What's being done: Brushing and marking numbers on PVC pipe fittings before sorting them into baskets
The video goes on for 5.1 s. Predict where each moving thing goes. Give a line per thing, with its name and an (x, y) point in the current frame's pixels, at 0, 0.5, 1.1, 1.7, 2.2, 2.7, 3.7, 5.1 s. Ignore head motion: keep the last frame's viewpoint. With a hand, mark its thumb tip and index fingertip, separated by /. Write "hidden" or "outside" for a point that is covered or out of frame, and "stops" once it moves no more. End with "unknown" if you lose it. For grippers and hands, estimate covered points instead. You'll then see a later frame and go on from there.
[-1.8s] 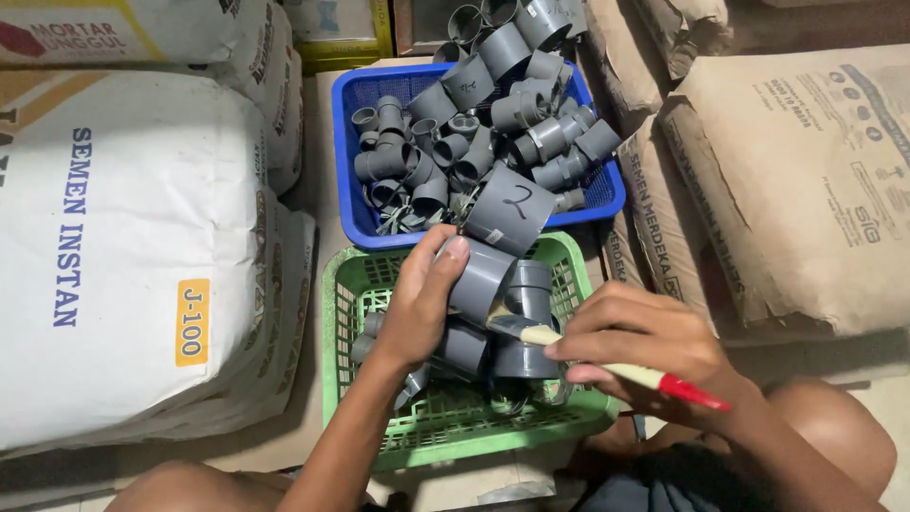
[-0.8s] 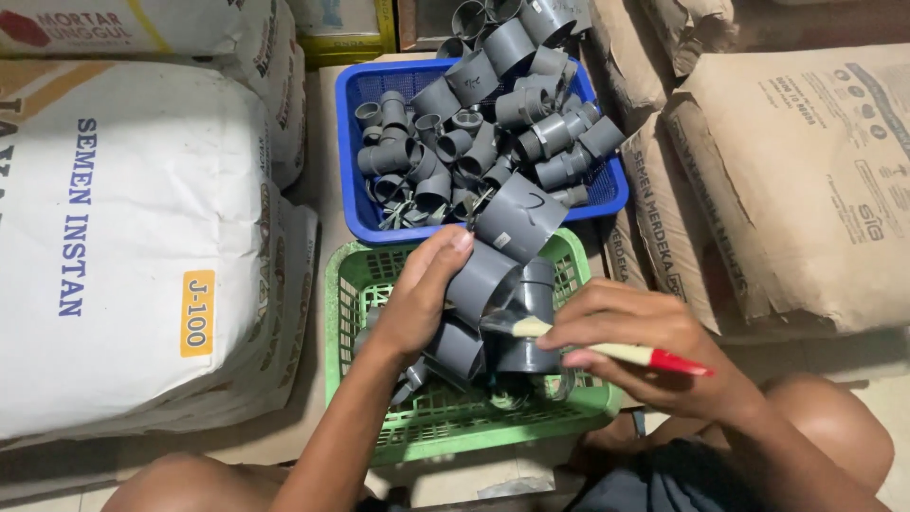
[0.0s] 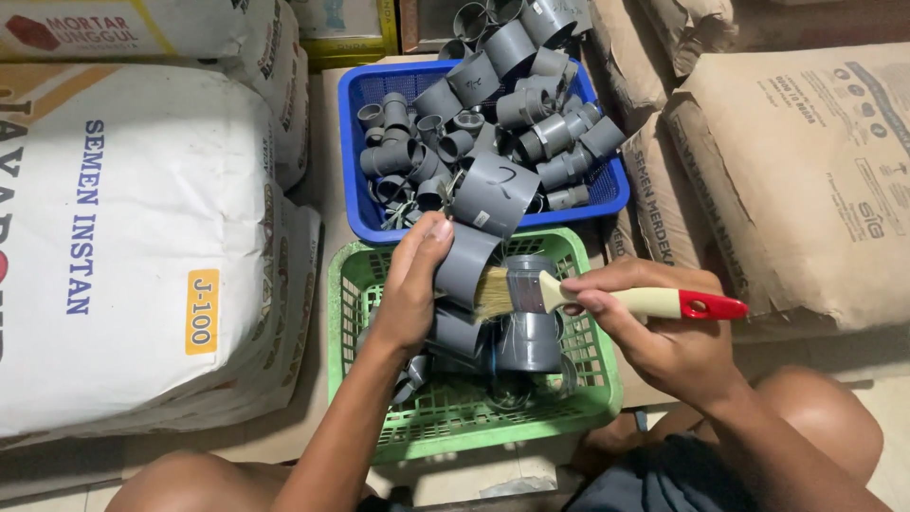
cream paintbrush with red handle tip: (604, 299) (556, 326) (590, 313) (585, 323) (601, 313) (574, 337) (553, 360) (561, 341)
tied bundle of gray PVC couplings: (472, 263) (474, 263) (474, 264) (469, 261) (450, 247) stops
left hand: (441, 231)/(464, 240) (443, 232)/(463, 234) (447, 237)/(465, 234) (433, 229)/(459, 236) (384, 210)/(434, 206) (404, 213)/(447, 219) (396, 212)/(438, 218) (391, 213)/(437, 212)
right hand: (588, 302)/(575, 290) (543, 339)/(520, 313) (571, 327)/(552, 325) (574, 345)/(552, 325) (588, 322)/(570, 312) (561, 365)/(538, 350) (549, 394)/(527, 370) (551, 367)/(526, 348)

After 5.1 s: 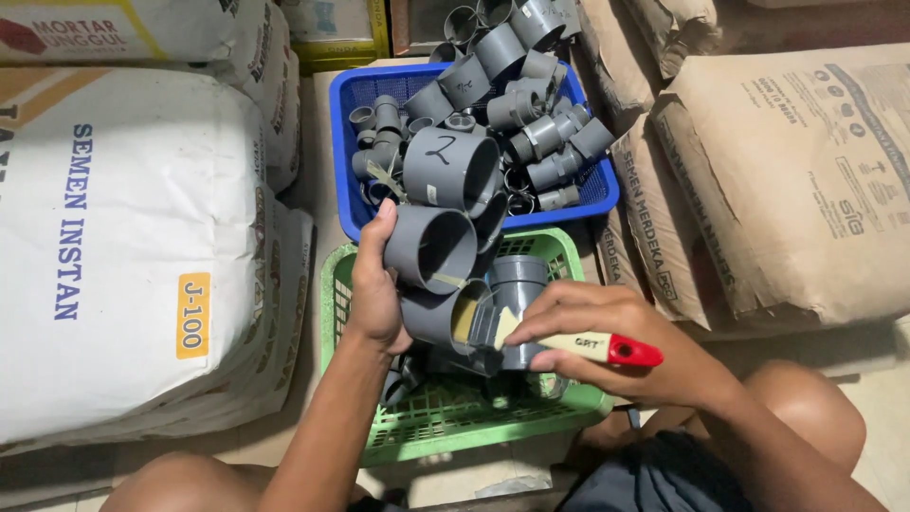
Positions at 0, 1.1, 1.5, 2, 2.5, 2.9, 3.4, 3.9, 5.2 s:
cream paintbrush with red handle tip: (552, 338) (562, 334) (555, 339) (571, 335) (582, 334) (575, 344) (618, 329) (561, 339) (701, 247)
tied bundle of gray PVC couplings: (446, 250) (448, 251) (443, 244) (429, 238) (413, 230) (426, 237) (425, 237) (453, 248) (494, 241)
left hand: (382, 212)/(427, 211) (391, 224)/(427, 210) (377, 216)/(415, 203) (350, 207)/(399, 196) (310, 196)/(373, 186) (331, 192)/(401, 188) (342, 197)/(405, 193) (397, 215)/(439, 206) (501, 274)/(477, 221)
right hand: (542, 364)/(517, 346) (545, 364)/(525, 344) (539, 369)/(519, 340) (561, 356)/(536, 340) (558, 349)/(541, 343) (551, 364)/(534, 354) (620, 339)/(574, 335) (547, 385)/(527, 340) (727, 288)/(687, 259)

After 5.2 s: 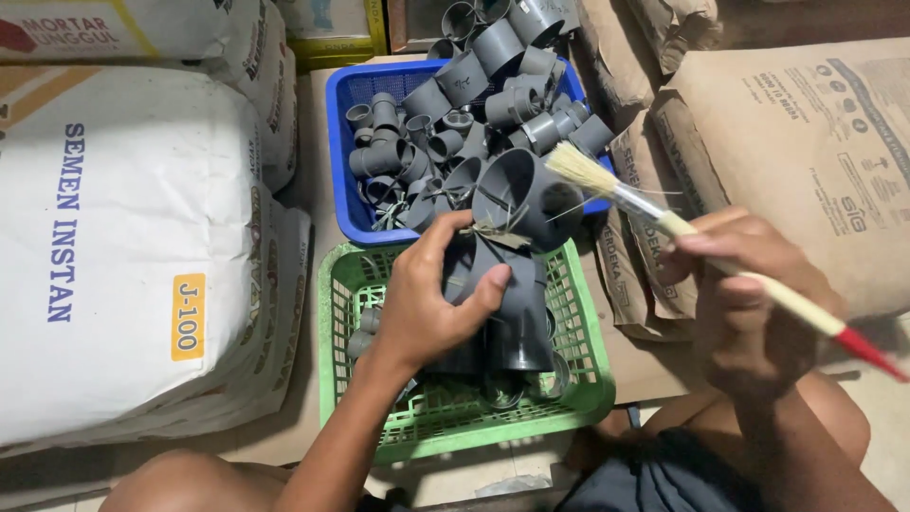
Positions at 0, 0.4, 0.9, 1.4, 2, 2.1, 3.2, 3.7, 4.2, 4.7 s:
cream paintbrush with red handle tip: (704, 247) (699, 285) (671, 321) (670, 289) (622, 310) (675, 303) (598, 317) (602, 327) (563, 333) (551, 337)
tied bundle of gray PVC couplings: (495, 242) (496, 245) (487, 240) (470, 262) (476, 271) (474, 268) (458, 266) (442, 273) stops
left hand: (501, 275)/(477, 221) (509, 285)/(481, 221) (492, 277)/(465, 214) (403, 226)/(442, 214) (427, 240)/(468, 225) (426, 239)/(468, 217) (372, 218)/(420, 216) (336, 209)/(416, 198) (330, 206)/(406, 200) (329, 208)/(405, 203)
right hand: (731, 289)/(690, 260) (714, 309)/(674, 290) (693, 326)/(656, 316) (675, 319)/(641, 286) (602, 331)/(581, 308) (653, 320)/(619, 307) (575, 344)/(563, 317) (577, 344)/(568, 336) (556, 353)/(538, 333) (539, 356)/(526, 334)

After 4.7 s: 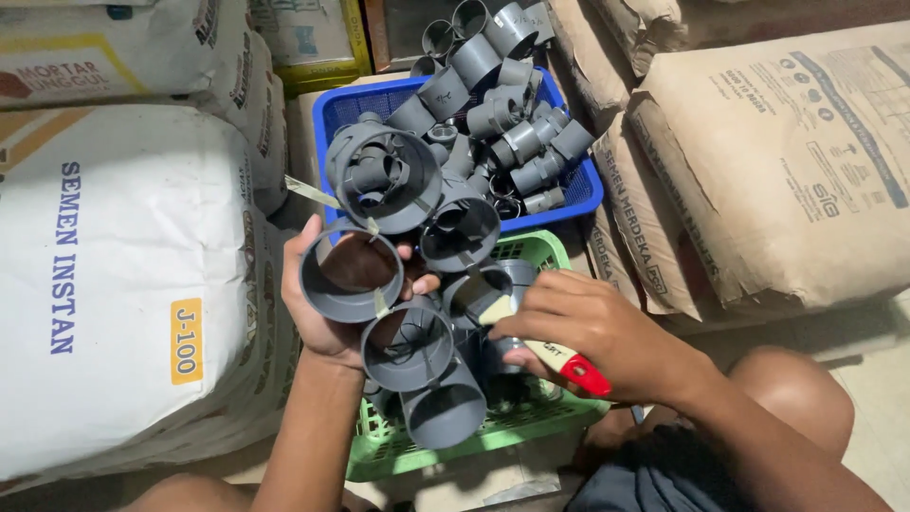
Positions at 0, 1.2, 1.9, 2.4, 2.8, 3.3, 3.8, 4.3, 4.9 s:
cream paintbrush with red handle tip: (526, 333) (622, 278) (565, 273) (560, 291) (543, 292) (411, 213) (474, 242) (484, 252) (447, 229)
tied bundle of gray PVC couplings: (415, 277) (462, 264) (503, 271) (525, 347) (499, 325) (509, 283) (529, 263) (534, 268) (543, 255)
left hand: (309, 220)/(379, 212) (448, 275)/(451, 221) (534, 312)/(453, 236) (586, 317)/(575, 250) (533, 285)/(522, 268) (362, 202)/(357, 195) (478, 253)/(482, 233) (483, 263)/(494, 256) (428, 232)/(437, 225)
right hand: (515, 351)/(501, 331) (621, 276)/(583, 291) (536, 280)/(518, 274) (520, 312)/(503, 279) (504, 304)/(501, 299) (565, 244)/(548, 234) (581, 231)/(552, 211) (586, 226)/(549, 191) (605, 209)/(568, 180)

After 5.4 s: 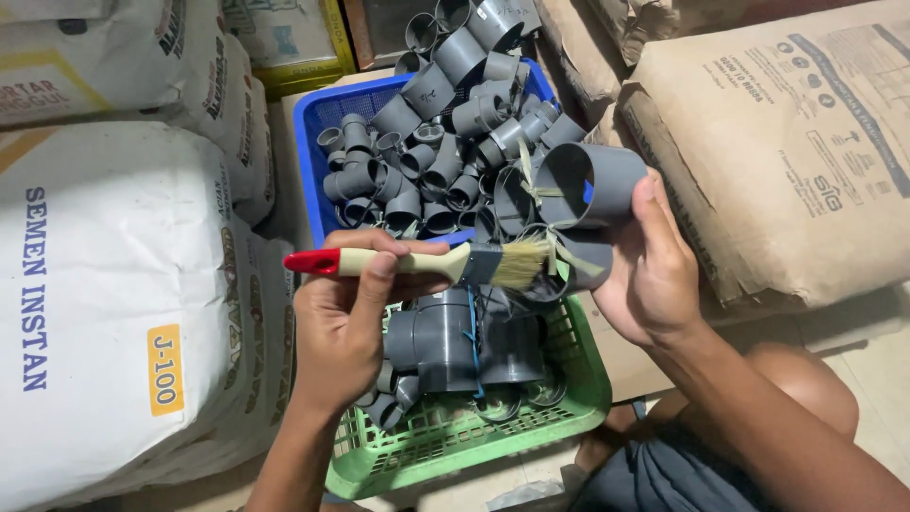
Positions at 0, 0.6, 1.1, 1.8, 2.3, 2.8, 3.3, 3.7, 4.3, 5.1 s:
cream paintbrush with red handle tip: (421, 263) (513, 325) (417, 265) (459, 280) (387, 236) (401, 245) (448, 275) (362, 238) (388, 240) (402, 245)
tied bundle of gray PVC couplings: (563, 230) (555, 239) (555, 243) (530, 262) (547, 260) (557, 248) (542, 260) (549, 262) (552, 259) (572, 249)
left hand: (391, 261)/(402, 253) (507, 349)/(524, 327) (391, 267)/(392, 248) (468, 300)/(468, 284) (347, 244)/(354, 227) (382, 250)/(388, 231) (456, 289)/(475, 279) (332, 231)/(354, 225) (356, 235)/(377, 234) (363, 228)/(384, 231)
right hand: (643, 185)/(603, 166) (616, 203)/(583, 189) (625, 196)/(588, 170) (588, 225)/(559, 213) (627, 205)/(587, 188) (640, 205)/(600, 188) (616, 210)/(577, 204) (621, 215)/(585, 220) (644, 192)/(599, 204) (663, 197)/(621, 197)

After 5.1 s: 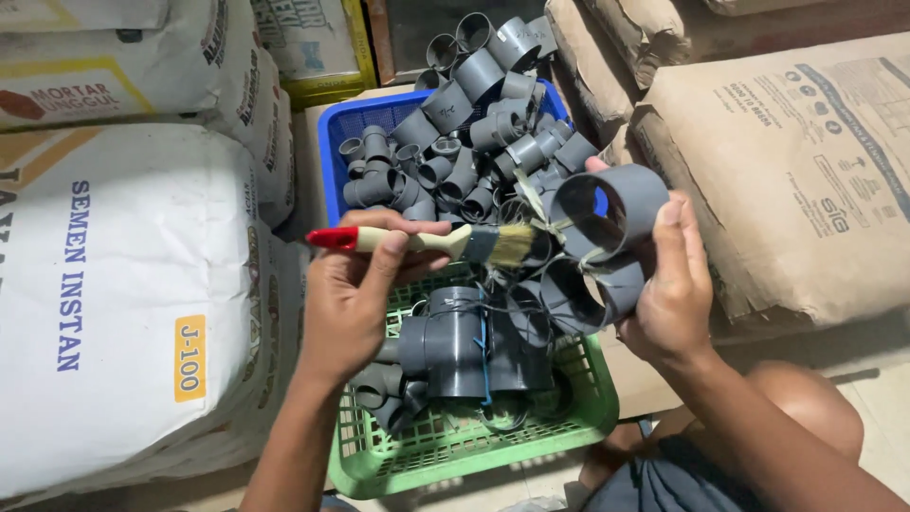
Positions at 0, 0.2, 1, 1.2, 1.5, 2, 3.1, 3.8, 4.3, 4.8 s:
cream paintbrush with red handle tip: (425, 243) (438, 244) (465, 272) (490, 278) (456, 264) (439, 277) (484, 296) (539, 284) (567, 330) (563, 325)
tied bundle of gray PVC couplings: (583, 253) (558, 267) (562, 270) (567, 262) (565, 263) (551, 266) (488, 296) (475, 290) (441, 271) (436, 279)
left hand: (391, 226)/(409, 230) (429, 244)/(441, 242) (477, 281)/(488, 271) (486, 289)/(502, 286) (456, 275)/(473, 272) (415, 249)/(432, 235) (500, 271)/(511, 259) (472, 269)/(486, 244) (361, 218)/(363, 201) (350, 216)/(353, 202)
right hand: (670, 206)/(631, 206) (633, 228)/(608, 233) (641, 226)/(611, 234) (646, 212)/(610, 218) (642, 219)/(618, 232) (594, 237)/(583, 250) (485, 342)/(494, 318) (536, 288)/(538, 276) (568, 346)/(543, 324) (555, 355)/(544, 334)

